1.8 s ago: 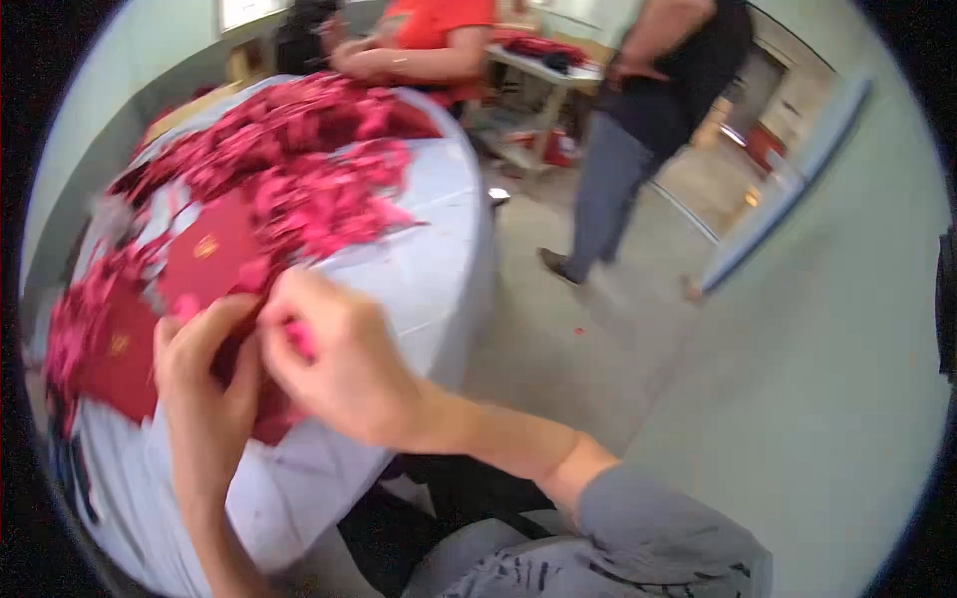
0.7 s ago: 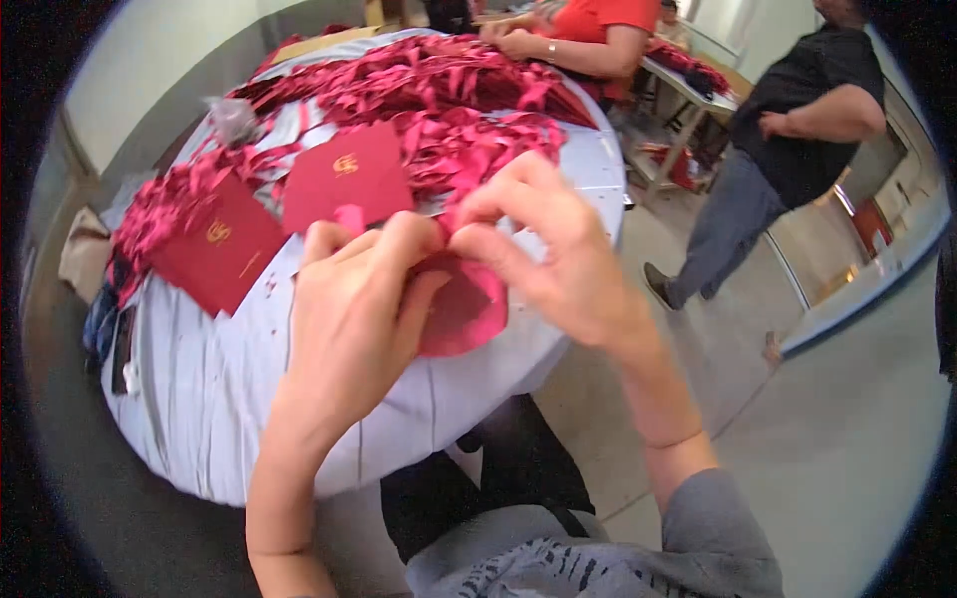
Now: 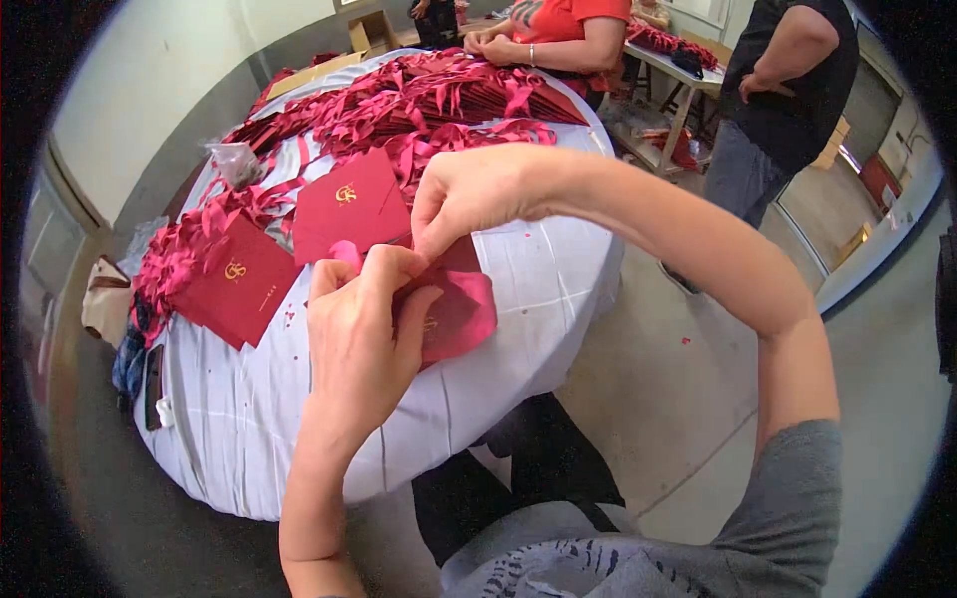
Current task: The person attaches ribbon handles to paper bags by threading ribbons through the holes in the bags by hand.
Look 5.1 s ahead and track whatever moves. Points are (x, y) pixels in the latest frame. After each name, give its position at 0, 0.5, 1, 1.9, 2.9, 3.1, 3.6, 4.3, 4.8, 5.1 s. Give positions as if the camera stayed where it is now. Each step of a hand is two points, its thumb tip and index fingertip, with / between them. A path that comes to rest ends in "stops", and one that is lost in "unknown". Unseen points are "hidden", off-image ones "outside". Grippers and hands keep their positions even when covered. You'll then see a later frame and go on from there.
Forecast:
red paper bag with gold logo: (437, 306) (445, 312) (448, 311) (453, 306) (448, 300) (448, 304) (448, 317) (414, 303) (418, 291) (408, 318)
pink satin ribbon: (478, 311) (413, 245) (415, 204) (412, 246) (418, 210) (421, 214) (411, 219) (395, 255) stops
left hand: (426, 290)/(414, 272) (418, 288)/(416, 275) (428, 288)/(414, 277) (440, 282)/(421, 296) (439, 283)/(421, 289) (436, 289)/(415, 296) (420, 272)/(396, 293) (362, 284)/(353, 253) (378, 295)/(367, 265) (371, 308)/(361, 276)
right hand: (425, 261)/(427, 257) (399, 169)/(400, 184) (432, 111)/(425, 125) (403, 217)/(425, 220) (396, 172)/(378, 179) (394, 152)/(384, 172) (429, 133)/(411, 162) (820, 220)/(812, 209) (727, 194)/(712, 187) (562, 141)/(516, 131)

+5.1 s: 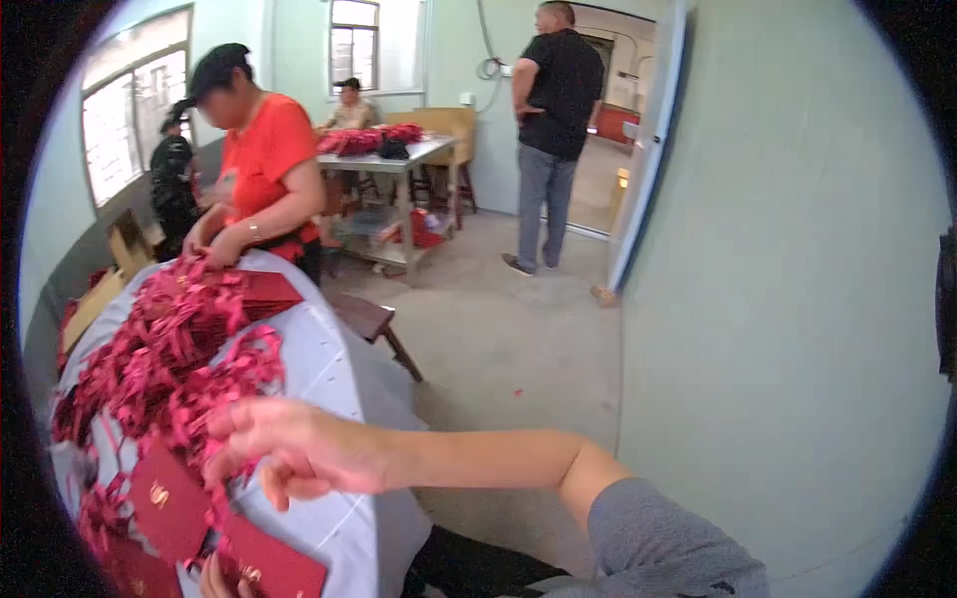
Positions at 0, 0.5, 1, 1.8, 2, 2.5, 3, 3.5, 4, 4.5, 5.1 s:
red paper bag with gold logo: (269, 571) (290, 562) (294, 560) (322, 473) (319, 436) (321, 463) (286, 585) (289, 592) outside outside outside
pink satin ribbon: (214, 523) (214, 523) (214, 523) hidden hidden hidden (232, 545) (246, 554) (240, 589) (232, 564) (230, 573)
left hand: (240, 578)/(215, 556) (252, 559)/(230, 541) (251, 554)/(227, 533) (272, 516)/(249, 504) (258, 472)/(239, 462) (258, 509)/(234, 494) (228, 575)/(196, 561) (206, 571)/(192, 559) (186, 597)/(223, 597) (217, 586)/(197, 552) (137, 512)/(127, 486)
right hand: (245, 425)/(219, 415) (287, 451)/(280, 428) (297, 452)/(289, 445) (308, 410)/(305, 399) (309, 368)/(303, 359) (301, 389)/(295, 377) (223, 496)/(245, 499) (239, 519)/(259, 523) (222, 539)/(214, 536) (227, 516)/(220, 516) (220, 535)/(212, 521)

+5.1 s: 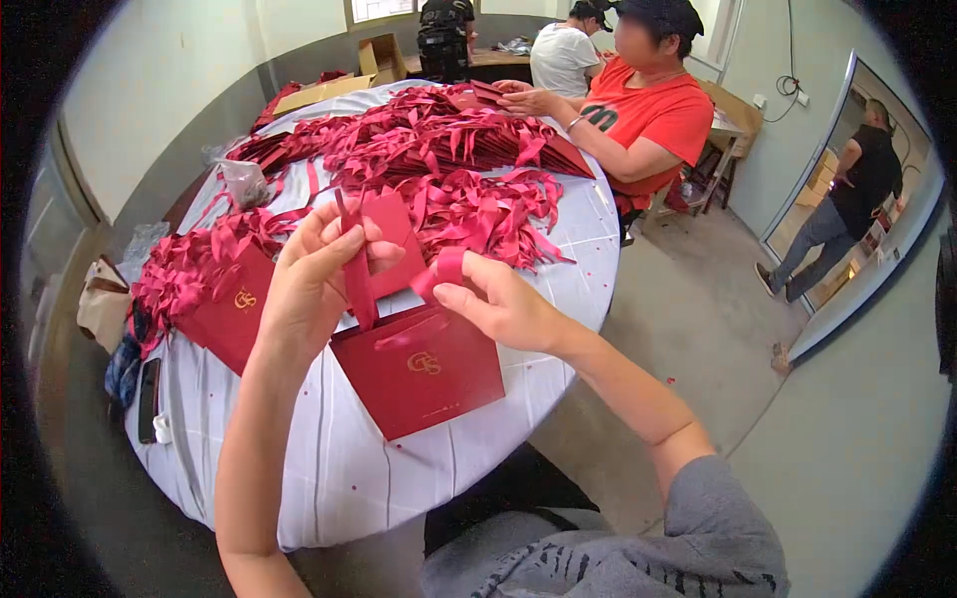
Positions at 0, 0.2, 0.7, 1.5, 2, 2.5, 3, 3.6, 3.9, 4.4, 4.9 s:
red paper bag with gold logo: (420, 369) (428, 369) (435, 365) (382, 392) (387, 390) (389, 406) (237, 319) (250, 302) stops
pink satin ribbon: (410, 335) (417, 338) (419, 334) (335, 353) (335, 351) (358, 351) (191, 282) hidden hidden hidden hidden
red paper bag with gold logo: (389, 239) (389, 239) (389, 239) (389, 239) (389, 239) (389, 239) (389, 239) (349, 249) (343, 249) (353, 297) (334, 314)
left hand: (358, 229)/(360, 204) (372, 229)/(366, 197) (360, 230)/(355, 197) (262, 272)/(276, 242) (304, 366)/(308, 340) (332, 367)/(321, 341) (180, 309)/(144, 299) (300, 273)/(293, 253) (306, 266)/(295, 244) (295, 308)/(250, 255) (282, 332)/(262, 284)
right hand: (435, 297)/(430, 283) (418, 303)/(411, 286) (420, 253)/(401, 244) (364, 246)/(367, 272) (350, 267)/(353, 288) (373, 262)/(364, 289) (367, 262)/(363, 269) (393, 257)/(397, 233) (388, 269)/(394, 232) (376, 237)/(386, 220) (362, 267)/(364, 258)

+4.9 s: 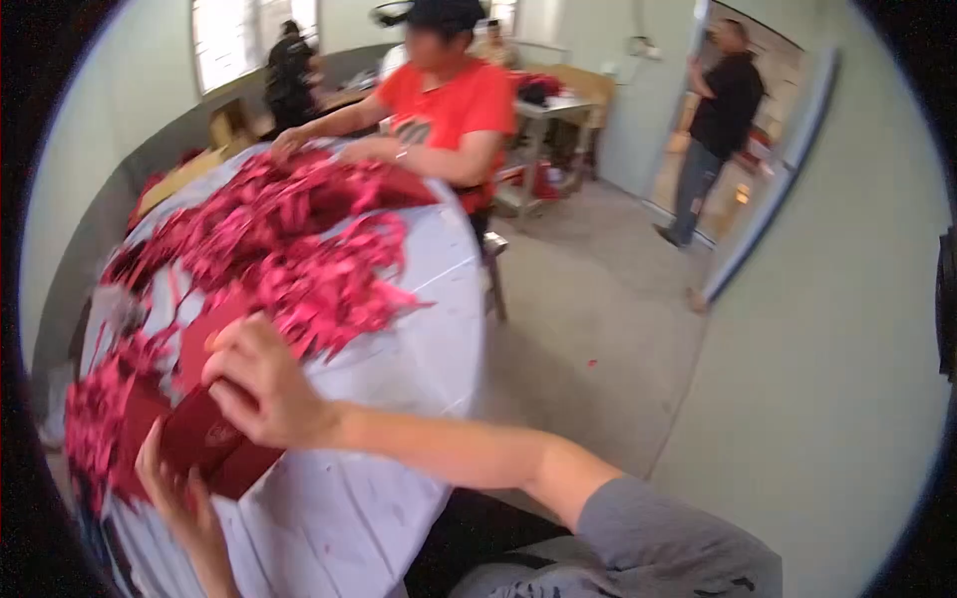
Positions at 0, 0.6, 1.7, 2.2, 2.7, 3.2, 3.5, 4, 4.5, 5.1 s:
red paper bag with gold logo: (221, 437) (229, 435) (233, 444) (227, 423) (236, 426) (235, 432) (262, 452) (275, 460) (277, 458) (248, 439)
pink satin ribbon: hidden hidden hidden (349, 338) (303, 300) (239, 371) (238, 425) (271, 428) (269, 443) (327, 464)
left hand: (187, 464)/(152, 423) (194, 461)/(178, 421) (182, 460)/(172, 450) (179, 449)/(174, 444) (184, 454)/(177, 437) (187, 454)/(180, 437) (203, 452)/(205, 429) (222, 455)/(226, 432) (227, 457)/(224, 431) (229, 484)/(216, 464)
right hand: (224, 386)/(221, 378) (245, 374)/(223, 375) (227, 396)/(210, 385) (345, 328)/(340, 325) (287, 272)/(281, 264) (154, 252)/(150, 243) (223, 424)/(229, 420) (250, 433)/(257, 433) (249, 443)/(255, 444) (250, 479)/(259, 475)

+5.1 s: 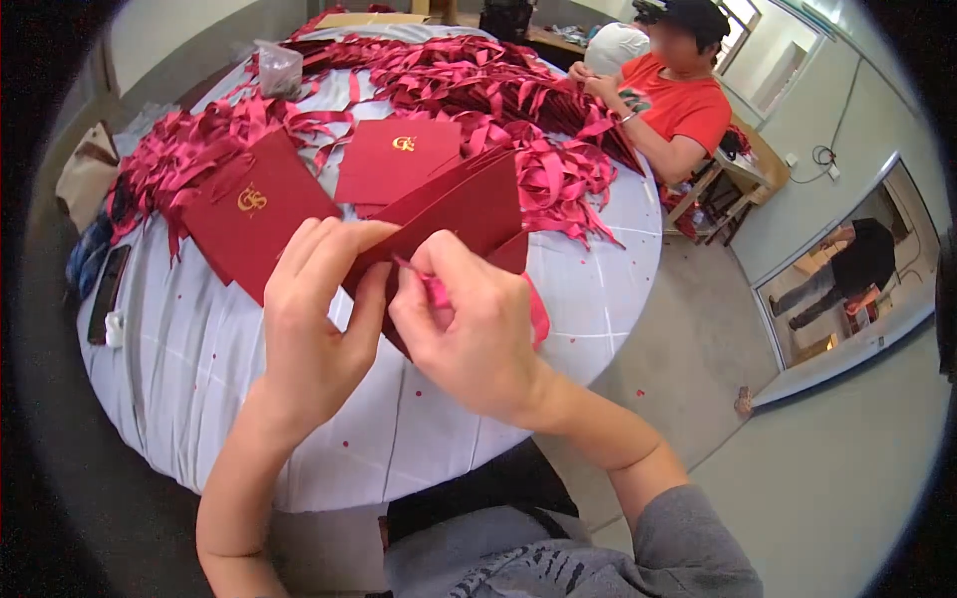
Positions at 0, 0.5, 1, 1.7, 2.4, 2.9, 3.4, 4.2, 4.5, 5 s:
red paper bag with gold logo: (456, 232) (476, 232) (467, 238) (460, 236) (452, 296) (477, 298) (488, 287) (476, 286) (485, 269) (498, 276)
pink satin ribbon: (531, 306) (549, 315) (545, 315) (540, 327) (496, 370) (486, 371) (455, 311) (455, 305) (456, 302) (498, 303)
left hand: (371, 270)/(386, 234) (364, 284)/(382, 242) (351, 275)/(370, 235) (335, 278)/(359, 225) (409, 296)/(396, 259) (416, 287)/(403, 263) (421, 289)/(445, 257) (422, 282)/(433, 262) (422, 276)/(431, 257) (446, 269)/(435, 264)
right hand: (406, 278)/(427, 278) (402, 261)/(417, 260) (389, 282)/(409, 289) (395, 275)/(407, 271) (446, 242)/(462, 244) (427, 252)/(423, 248) (347, 120)/(358, 136) (409, 98)/(414, 113) (479, 341)/(498, 318) (608, 339)/(606, 332)

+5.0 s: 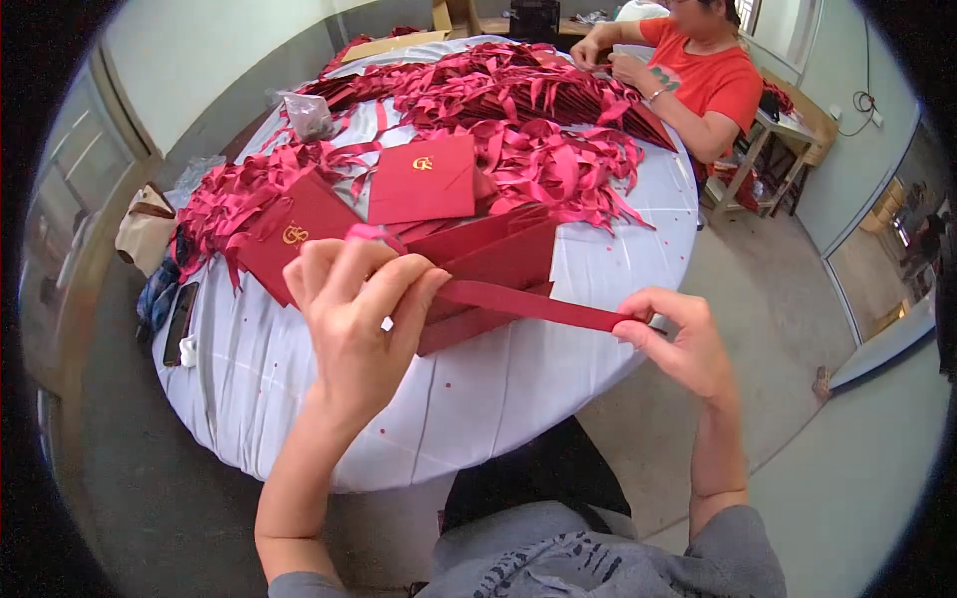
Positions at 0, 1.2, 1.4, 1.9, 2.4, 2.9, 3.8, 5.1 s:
red paper bag with gold logo: (481, 277) (470, 286) (471, 289) (469, 295) (472, 308) (470, 310) (495, 293) (512, 284)
pink satin ribbon: (508, 300) (477, 324) (478, 325) (477, 314) (481, 314) (475, 313) (508, 339) (547, 319)
left hand: (435, 275)/(420, 273) (469, 233)/(478, 225) (471, 233)/(482, 225) (465, 232)/(484, 225) (464, 241)/(484, 230) (461, 244)/(479, 236) (478, 266)/(489, 245) (491, 267)/(499, 236)
right hand: (621, 327)/(620, 319) (504, 263)/(509, 274) (502, 263)/(515, 279) (515, 268)/(522, 287) (511, 272)/(516, 282) (503, 274)/(518, 288) (505, 274)/(509, 280) (523, 244)/(527, 239)

